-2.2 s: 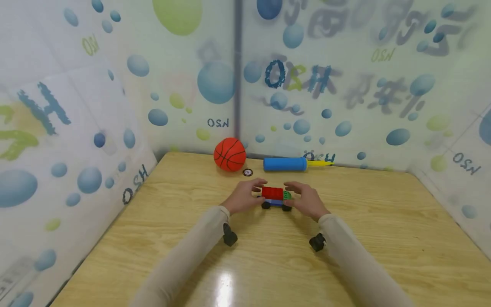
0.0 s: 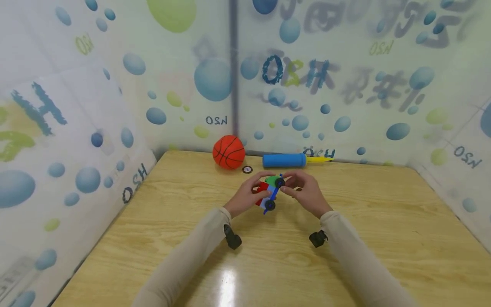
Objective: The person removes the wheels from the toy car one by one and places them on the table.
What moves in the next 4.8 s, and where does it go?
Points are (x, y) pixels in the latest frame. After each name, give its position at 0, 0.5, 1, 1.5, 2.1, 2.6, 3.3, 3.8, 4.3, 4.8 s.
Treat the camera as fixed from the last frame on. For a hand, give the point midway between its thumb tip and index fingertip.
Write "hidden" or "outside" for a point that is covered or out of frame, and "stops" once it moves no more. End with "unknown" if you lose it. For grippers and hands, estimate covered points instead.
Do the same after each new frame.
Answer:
red, green and blue toy car: (269, 193) (268, 194) (268, 198) (265, 189) (256, 187) (257, 187) (259, 187) (258, 186) stops
black toy car wheel: (270, 206) (273, 204) (273, 208) (269, 200) (261, 198) (263, 198) (265, 197) (264, 195) stops
left hand: (269, 182) (272, 182) (274, 186) (269, 178) (259, 175) (260, 174) (262, 174) (260, 173) stops
right hand: (277, 182) (272, 180) (272, 186) (273, 177) (281, 188) (281, 187) (280, 184) (279, 182) (268, 188) (260, 191)

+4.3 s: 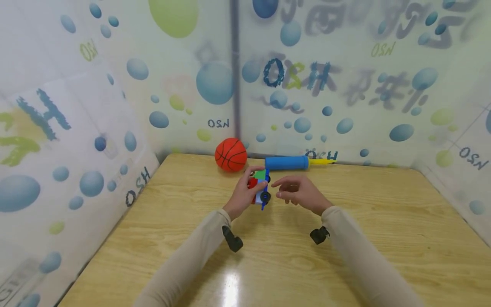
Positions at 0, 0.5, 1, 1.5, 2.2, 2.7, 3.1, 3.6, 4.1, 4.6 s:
black toy car wheel: (265, 197) (265, 196) (267, 196) (268, 196) (267, 197) (268, 198) (269, 198) (268, 198) (269, 196) (285, 192)
right hand: (270, 190) (262, 194) (259, 197) (260, 198) (259, 198) (260, 200) (260, 201) (260, 202) (261, 199) (277, 194)

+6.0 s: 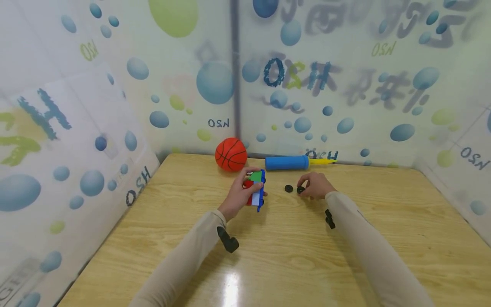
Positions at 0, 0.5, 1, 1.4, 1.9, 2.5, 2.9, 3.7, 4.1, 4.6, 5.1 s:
red, green and blue toy car: (255, 188) (256, 190) (257, 190) (257, 190) (256, 190) (257, 190) (257, 190) (260, 189) (262, 191) (263, 191) (268, 191)
right hand: (295, 191) (293, 191) (293, 190) (292, 191) (292, 186) (285, 187) (274, 189) (261, 189) (257, 190) (253, 189) (259, 187)

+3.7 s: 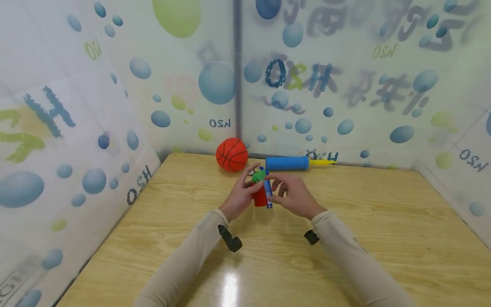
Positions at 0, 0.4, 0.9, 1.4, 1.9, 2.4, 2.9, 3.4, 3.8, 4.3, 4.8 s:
red, green and blue toy car: (262, 188) (263, 190) (265, 191) (269, 191) (273, 194) (276, 194) (277, 196) (276, 196) (275, 198) (276, 197) (295, 188)
black toy car wheel: hidden hidden hidden (260, 202) (263, 204) (271, 204) (271, 207) (270, 208) (269, 209) (269, 209) (288, 197)
left hand: (257, 172) (263, 176) (266, 178) (266, 179) (261, 179) (262, 182) (264, 183) (264, 184) (265, 184) (266, 179) (262, 180)
right hand: (262, 189) (258, 189) (254, 189) (260, 187) (264, 184) (264, 184) (263, 184) (263, 186) (263, 187) (264, 186) (285, 175)

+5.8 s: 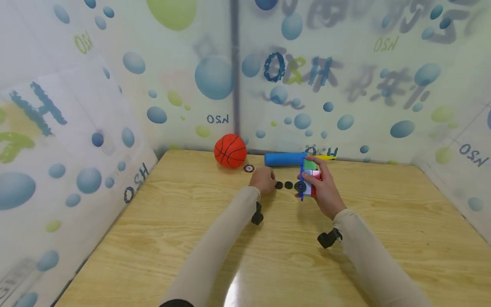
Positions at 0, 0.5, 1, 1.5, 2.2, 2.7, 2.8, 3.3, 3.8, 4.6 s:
red, green and blue toy car: (310, 179) (309, 179) (300, 179) (300, 184) (298, 187) (296, 187) (295, 187) (293, 185) (290, 186) (300, 183)
black toy car wheel: (301, 187) (300, 186) (290, 187) (290, 193) (288, 195) (287, 196) (286, 195) (283, 194) (278, 196) (266, 185)
left hand: (271, 180) (282, 181) (289, 189) (290, 194) (291, 197) (287, 198) (287, 197) (283, 196) (279, 194) (263, 183)
right hand: (301, 164) (301, 163) (291, 165) (290, 170) (288, 168) (284, 169) (284, 169) (281, 168) (278, 170) (291, 166)

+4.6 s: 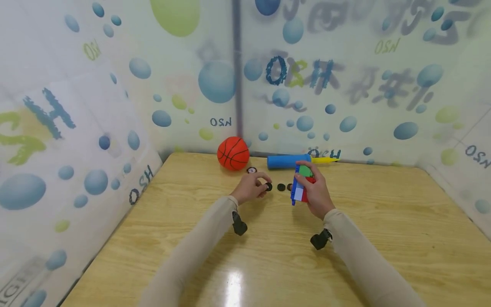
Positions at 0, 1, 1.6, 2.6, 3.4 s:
red, green and blue toy car: (302, 184) (302, 186) (297, 189) (278, 191) (274, 199)
left hand: (265, 185) (267, 183) (274, 171) (268, 183) (263, 197)
right hand: (293, 167) (292, 168) (286, 170) (276, 190) (278, 196)

